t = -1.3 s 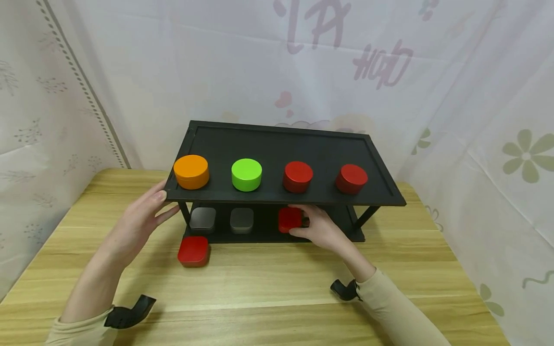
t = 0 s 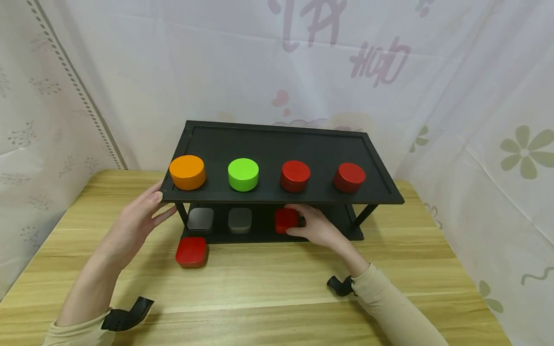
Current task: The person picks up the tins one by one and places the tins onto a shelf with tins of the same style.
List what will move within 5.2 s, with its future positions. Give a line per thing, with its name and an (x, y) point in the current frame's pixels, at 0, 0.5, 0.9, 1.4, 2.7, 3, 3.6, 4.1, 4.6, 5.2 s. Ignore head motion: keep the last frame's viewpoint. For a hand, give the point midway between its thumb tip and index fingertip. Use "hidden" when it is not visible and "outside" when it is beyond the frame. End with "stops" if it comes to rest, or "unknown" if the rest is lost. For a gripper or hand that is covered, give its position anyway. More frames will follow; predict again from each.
right hand: (280, 220) (280, 219) (282, 218) (285, 217) (268, 225) (257, 231) (245, 234) (228, 239) (213, 243) (200, 246)

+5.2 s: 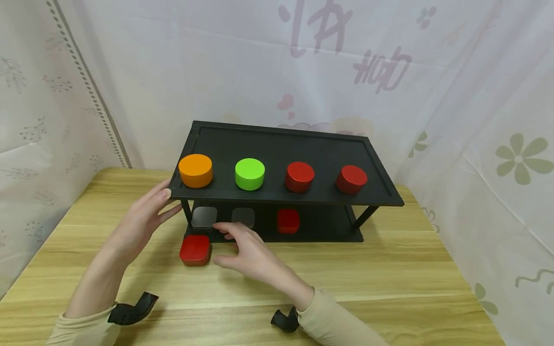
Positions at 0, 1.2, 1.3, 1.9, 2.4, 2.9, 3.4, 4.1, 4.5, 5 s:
red square tin: (196, 250) (196, 250) (196, 249) (198, 249) (197, 249) (198, 250) (205, 249) (228, 247) (241, 242) (256, 237)
right hand: (205, 244) (190, 248) (190, 249) (191, 249) (192, 248) (193, 250) (199, 250) (222, 246) (236, 241) (252, 239)

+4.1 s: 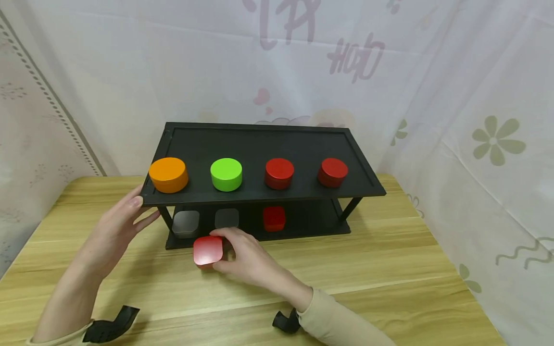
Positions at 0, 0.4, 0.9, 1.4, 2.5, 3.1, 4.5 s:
red square tin: (208, 252) (221, 246) (237, 240) (256, 235) (301, 224) (312, 221) (319, 215)
right hand: (203, 251) (217, 245) (233, 241) (252, 236) (298, 227) (309, 221) (317, 214)

